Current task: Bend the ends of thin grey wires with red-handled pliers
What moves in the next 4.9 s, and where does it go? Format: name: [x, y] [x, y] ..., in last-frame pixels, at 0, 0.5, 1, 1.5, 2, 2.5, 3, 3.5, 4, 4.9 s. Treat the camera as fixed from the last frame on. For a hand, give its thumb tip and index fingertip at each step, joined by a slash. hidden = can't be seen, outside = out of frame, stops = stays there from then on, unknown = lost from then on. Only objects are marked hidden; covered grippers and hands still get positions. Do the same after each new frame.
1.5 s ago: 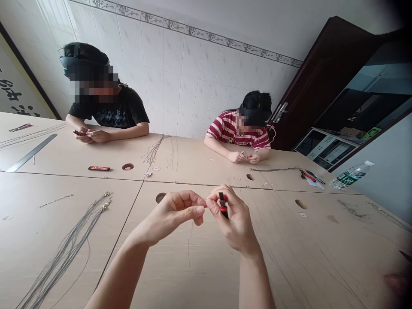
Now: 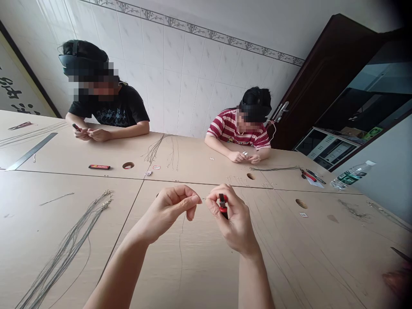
red-and-black-handled pliers: [223, 206] [221, 206] [221, 206] [226, 203] [233, 200] [222, 205] [215, 216] [225, 212] [237, 203] [222, 204]
thin grey wire: [181, 233] [179, 234] [179, 234] [190, 234] [192, 212] [164, 187] [158, 207] [173, 228] [189, 235] [162, 184]
left hand: [200, 195]/[195, 210] [197, 194]/[193, 208] [196, 195]/[192, 209] [200, 201]/[211, 217] [184, 254]/[168, 303] [121, 168]/[120, 163] [119, 167]/[136, 154] [200, 184]/[212, 201] [215, 208]/[228, 250] [128, 168]/[107, 181]
right hand: [212, 203]/[211, 208] [210, 203]/[211, 209] [211, 203]/[212, 209] [215, 199]/[216, 207] [220, 194]/[221, 202] [209, 200]/[213, 209] [206, 216]/[205, 220] [213, 209]/[213, 215] [224, 196]/[225, 205] [209, 198]/[212, 208]

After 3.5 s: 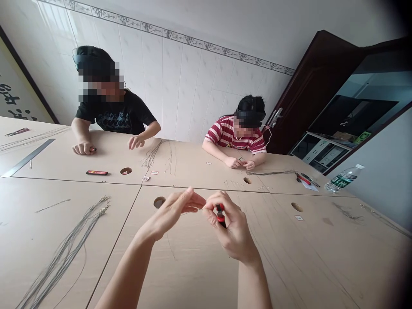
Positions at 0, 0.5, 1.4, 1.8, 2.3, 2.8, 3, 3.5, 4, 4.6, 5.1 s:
red-and-black-handled pliers: [220, 215] [232, 206] [218, 207] [210, 213] [207, 214] [213, 213] [218, 211] [224, 208] [225, 207] [227, 206] [221, 208]
thin grey wire: [171, 232] [186, 239] [160, 189] [170, 198] [168, 198] [176, 239] [181, 235] [180, 244] [176, 247] [178, 242] [181, 235]
left hand: [197, 189]/[208, 205] [211, 211]/[223, 252] [128, 173]/[109, 186] [138, 173]/[151, 158] [130, 170]/[141, 153] [194, 184]/[207, 185] [201, 188]/[215, 194] [205, 193]/[206, 216] [207, 195]/[209, 221] [208, 200]/[216, 223] [204, 206]/[210, 227]
right hand: [209, 212]/[209, 218] [219, 200]/[221, 208] [205, 202]/[208, 211] [201, 211]/[201, 216] [200, 213]/[199, 218] [202, 210]/[204, 216] [207, 207]/[208, 214] [212, 202]/[214, 212] [212, 202]/[215, 211] [216, 200]/[216, 208] [209, 203]/[211, 212]

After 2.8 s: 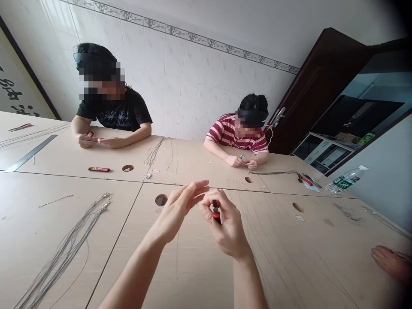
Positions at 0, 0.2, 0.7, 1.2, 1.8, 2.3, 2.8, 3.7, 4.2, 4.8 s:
red-and-black-handled pliers: [216, 211] [221, 209] [227, 207] [228, 206] [231, 205] [224, 206] [225, 206] [227, 206] [229, 206] [234, 205]
thin grey wire: [178, 236] [184, 232] [183, 241] [179, 244] [181, 239] [184, 232] [185, 222] [175, 246] [197, 244] [204, 219]
left hand: [197, 182]/[210, 184] [205, 186]/[217, 192] [208, 191]/[208, 215] [210, 193]/[211, 219] [212, 198]/[219, 222] [207, 205]/[213, 225] [195, 200]/[208, 195] [214, 213]/[216, 241] [218, 233]/[224, 278] [207, 232]/[212, 279]
right hand: [205, 208]/[207, 214] [210, 205]/[211, 212] [215, 200]/[217, 210] [215, 200]/[218, 210] [219, 198]/[219, 207] [212, 201]/[214, 210] [213, 200]/[215, 209] [215, 199]/[216, 208] [216, 199]/[219, 209] [221, 197]/[221, 205]

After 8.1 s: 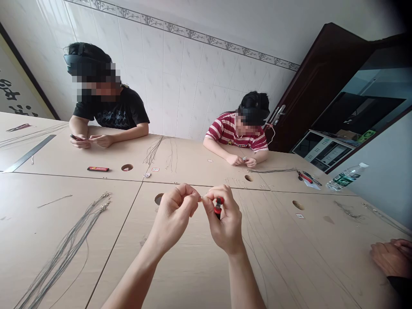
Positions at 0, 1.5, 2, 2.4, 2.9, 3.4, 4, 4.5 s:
red-and-black-handled pliers: [218, 208] [202, 200] [201, 200] [200, 198] [200, 197] [200, 197] [203, 198] [204, 199]
thin grey wire: [200, 199] [189, 184] [190, 184] [192, 186] [193, 188] [192, 189] stops
left hand: [193, 198]/[191, 208] [182, 187]/[180, 194] [185, 190]/[183, 196] [187, 190]/[185, 197] [188, 191]/[187, 198] [189, 191]/[187, 197] [191, 196]/[185, 204] [191, 196]/[178, 204]
right hand: [208, 200]/[207, 205] [197, 219]/[194, 199] [202, 218]/[195, 205] [201, 216]/[197, 206] [200, 215]/[202, 209] [201, 213]/[199, 210] [204, 214]/[203, 210] [206, 214]/[205, 210]

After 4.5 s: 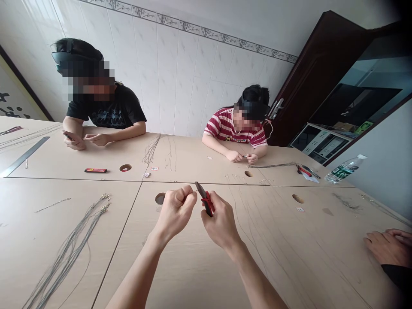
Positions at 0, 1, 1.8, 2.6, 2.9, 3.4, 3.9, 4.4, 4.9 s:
red-and-black-handled pliers: [205, 197] [207, 196] [207, 195] [217, 192] [218, 194] [218, 196] [222, 195] [222, 195] [229, 193]
left hand: [192, 196]/[179, 204] [191, 196]/[178, 205] [192, 187]/[188, 196] [194, 193]/[194, 200] [195, 192]/[194, 199] [197, 193]/[195, 200] [197, 195]/[199, 201] [196, 195]/[198, 200] [164, 189]/[175, 207]
right hand: [207, 212]/[207, 209] [208, 209]/[209, 207] [200, 206]/[201, 200] [203, 192]/[205, 201] [204, 192]/[206, 203] [204, 193]/[207, 203] [206, 193]/[210, 205] [206, 193]/[209, 205] [215, 191]/[216, 200]

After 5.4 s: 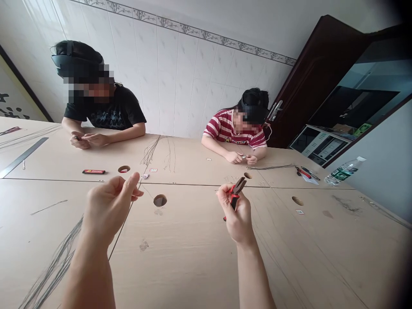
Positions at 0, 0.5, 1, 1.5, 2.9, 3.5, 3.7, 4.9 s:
red-and-black-handled pliers: [236, 194] [246, 190] [236, 189] [228, 200] [205, 213] [230, 206] [236, 203] [218, 211]
thin grey wire: [177, 188] [189, 193] [195, 220] [186, 233] [158, 202] [178, 217] [179, 227] [163, 198]
left hand: [139, 175]/[135, 194] [138, 199]/[156, 198] [140, 176]/[146, 171] [196, 197]/[213, 208] [102, 174]/[132, 161] [201, 200]/[203, 229] [206, 209]/[205, 244] [116, 174]/[141, 157]
right hand: [220, 191]/[222, 201] [232, 186]/[233, 193] [225, 187]/[227, 195] [213, 198]/[215, 209] [191, 209]/[194, 220] [213, 199]/[214, 211] [220, 197]/[219, 208] [203, 204]/[206, 215]

